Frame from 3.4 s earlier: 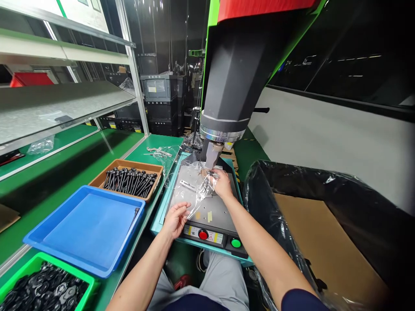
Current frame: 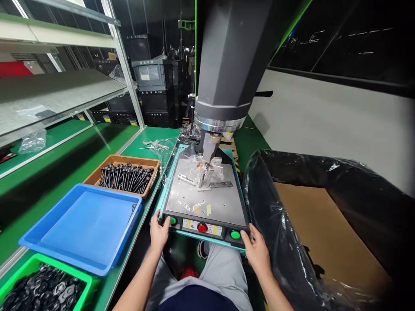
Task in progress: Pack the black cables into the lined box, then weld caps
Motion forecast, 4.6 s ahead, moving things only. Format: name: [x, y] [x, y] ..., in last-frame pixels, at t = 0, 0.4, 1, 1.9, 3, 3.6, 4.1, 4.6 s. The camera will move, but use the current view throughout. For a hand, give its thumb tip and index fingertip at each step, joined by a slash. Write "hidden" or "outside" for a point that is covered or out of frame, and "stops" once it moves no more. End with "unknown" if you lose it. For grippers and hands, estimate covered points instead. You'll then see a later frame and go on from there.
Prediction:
clear plastic film sheet: [198, 177] [198, 177] [189, 161] [195, 169] [199, 174] [203, 183] [205, 186] [208, 190]
left hand: [168, 216]/[161, 209] [170, 184]/[165, 184] [166, 165]/[159, 160] [201, 176]/[208, 167] [186, 204]/[195, 201] [213, 175]/[210, 163] [205, 172]/[196, 156] [213, 172]/[207, 161]

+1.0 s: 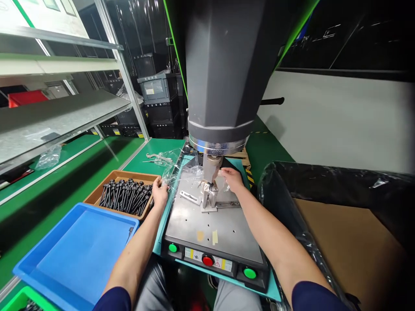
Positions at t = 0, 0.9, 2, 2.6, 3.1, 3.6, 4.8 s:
clear plastic film sheet: [191, 177] [198, 187] [200, 196] [206, 206] [209, 209] [213, 213] [204, 212]
left hand: [167, 182]/[160, 177] [203, 199]/[210, 188] [184, 234]/[195, 231] [216, 199]/[213, 183] [207, 194]/[197, 174] [216, 194]/[210, 180] [160, 239]/[156, 229]
right hand: [219, 172]/[220, 171] [220, 176]/[224, 179] [225, 173]/[226, 178] [231, 191]/[233, 191] [239, 204]/[240, 203] [240, 203]/[242, 204] unknown

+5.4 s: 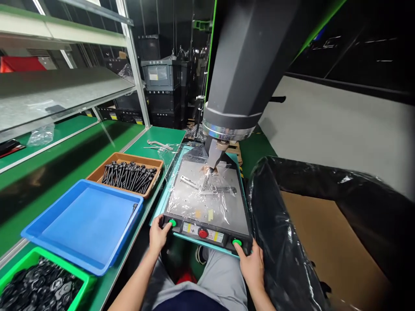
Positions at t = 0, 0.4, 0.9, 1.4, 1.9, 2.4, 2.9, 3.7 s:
black cable with round cap: hidden hidden hidden hidden hidden hidden [223, 257] [172, 224]
left hand: [170, 222]/[164, 215] [169, 224]/[164, 215] [177, 232]/[175, 233] [182, 229]/[191, 232] [180, 227]/[180, 227] [183, 222]/[182, 222] [186, 222]/[187, 223] [172, 239]/[173, 236]
right hand: [237, 243]/[250, 235] [238, 245]/[249, 236] [244, 238]/[246, 231] [215, 233]/[212, 224] [211, 188]/[217, 177] [209, 166]/[209, 165] [215, 230]/[216, 231] [176, 209]/[177, 206]

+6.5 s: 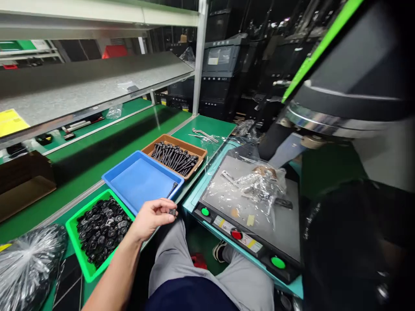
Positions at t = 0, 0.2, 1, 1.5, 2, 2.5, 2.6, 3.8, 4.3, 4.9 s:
black cable rod: hidden outside [244, 267] [245, 267] [242, 270] [253, 276] [271, 276] [259, 208] hidden hidden
round black cap: [172, 212] [217, 221] [230, 231] [231, 230] [232, 228] [253, 242] [272, 243] hidden hidden hidden
left hand: [175, 218]/[174, 207] [217, 229]/[217, 217] [226, 230]/[228, 225] [227, 228]/[229, 225] [228, 226]/[231, 223] [250, 250]/[252, 239] [257, 258]/[259, 243] [227, 215]/[240, 212] [229, 219]/[242, 215] [229, 218]/[239, 214]

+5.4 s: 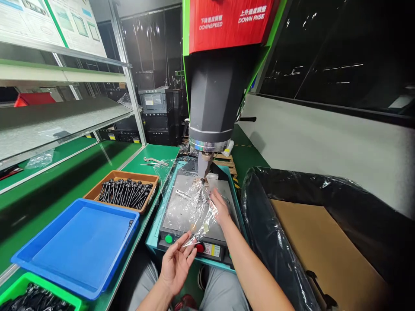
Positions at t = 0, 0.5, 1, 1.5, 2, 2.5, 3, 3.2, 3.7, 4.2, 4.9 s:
clear plastic film sheet: [200, 209] [200, 208] [201, 200] [201, 200] [201, 200] [201, 200] [200, 209] [199, 203] [195, 211] [196, 204] [194, 202]
left hand: [179, 242]/[186, 233] [182, 248]/[187, 248] [161, 246]/[154, 239] [167, 238]/[161, 232] [163, 240]/[160, 234] [188, 265]/[188, 268] [191, 250]/[198, 246] [183, 249]/[191, 237] [185, 259]/[192, 241] [183, 246]/[188, 233] [198, 266]/[202, 264]
right hand: [211, 195]/[213, 189] [217, 216]/[218, 212] [236, 250]/[249, 243] [235, 255]/[247, 244] [236, 258]/[247, 245] [240, 250]/[244, 244] [208, 232]/[205, 226] [199, 226]/[197, 223] [202, 186]/[205, 179] [206, 187]/[208, 184] [193, 249]/[198, 240]

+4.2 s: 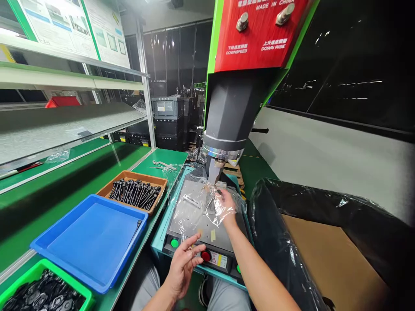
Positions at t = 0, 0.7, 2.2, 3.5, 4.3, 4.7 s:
black cable rod: hidden [207, 264] [130, 238] stops
round black cap: hidden [208, 247] [136, 226] stops
black cable rod: hidden hidden hidden [224, 256] [211, 251] [206, 255]
round black cap: hidden hidden hidden [161, 243] [185, 246] [185, 247]
left hand: [192, 249]/[197, 236] [207, 271]/[210, 270] [56, 293]/[55, 292] [168, 249]/[163, 238] [183, 247]/[185, 242] [185, 251]/[185, 242]
right hand: [216, 193]/[218, 191] [203, 253]/[208, 245] unknown

